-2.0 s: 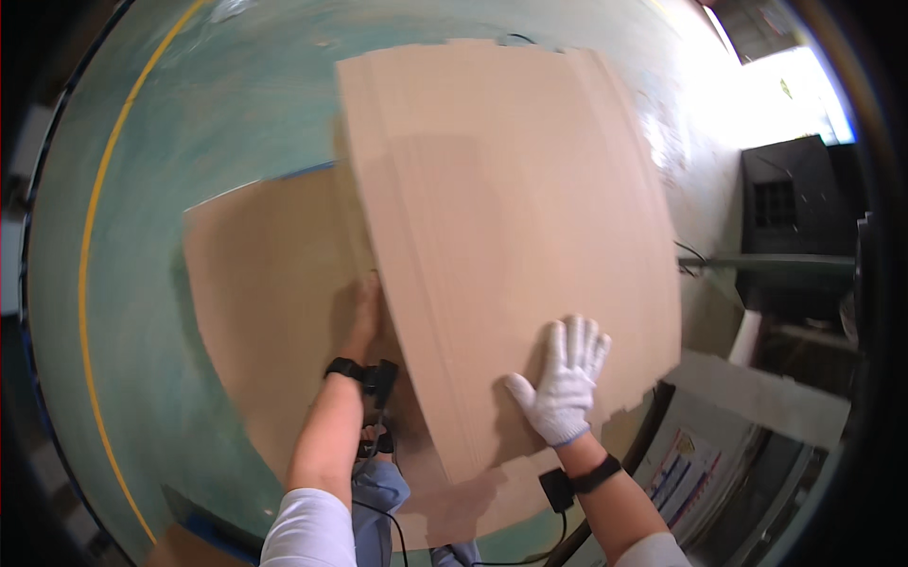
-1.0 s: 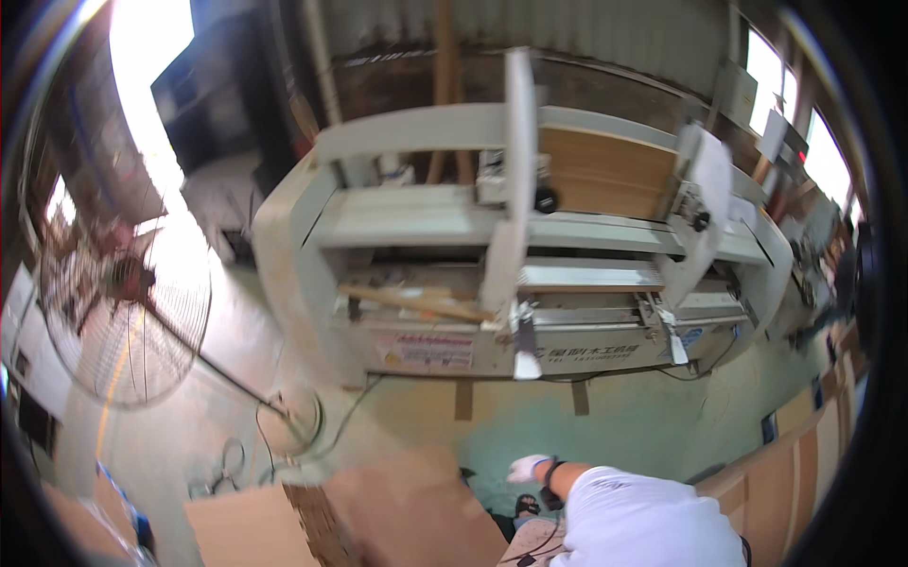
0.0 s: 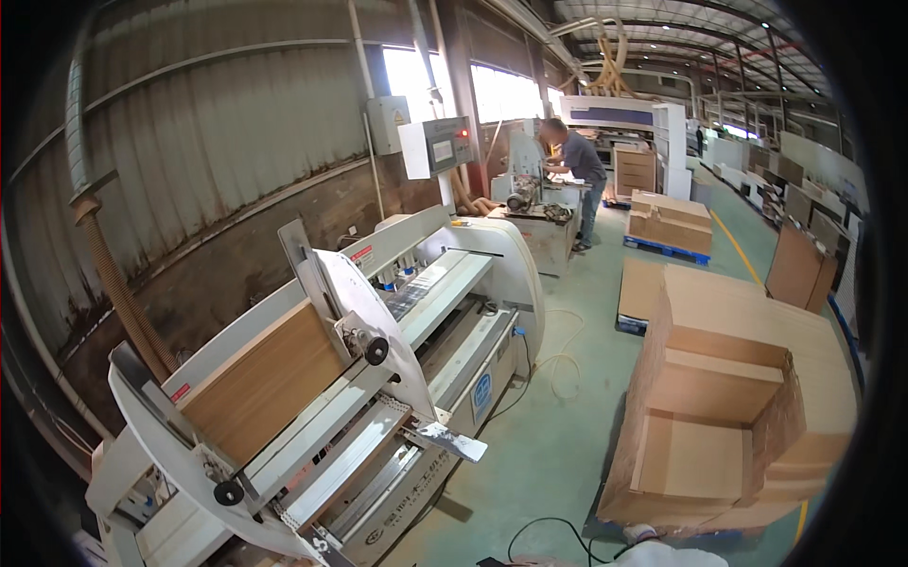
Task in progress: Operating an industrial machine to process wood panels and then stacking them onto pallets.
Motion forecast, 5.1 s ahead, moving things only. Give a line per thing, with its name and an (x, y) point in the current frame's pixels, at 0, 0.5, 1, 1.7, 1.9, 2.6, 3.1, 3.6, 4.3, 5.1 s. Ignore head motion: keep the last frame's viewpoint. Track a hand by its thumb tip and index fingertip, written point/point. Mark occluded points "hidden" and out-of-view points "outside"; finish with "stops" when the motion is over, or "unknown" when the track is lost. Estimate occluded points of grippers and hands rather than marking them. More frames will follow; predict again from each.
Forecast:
left hand: outside (135, 438)/(114, 443) (138, 451)/(126, 457) (145, 442)/(136, 451) (146, 443)/(139, 452) (151, 439)/(147, 447) (146, 449)/(135, 455) stops
right hand: (621, 535)/(623, 530) (553, 486)/(558, 488) (580, 502)/(577, 498) (581, 505)/(580, 500) (573, 499)/(571, 493) (558, 493)/(556, 490) (542, 489)/(549, 491) (549, 484)/(556, 490) (560, 492)/(566, 497) (556, 490)/(564, 497)

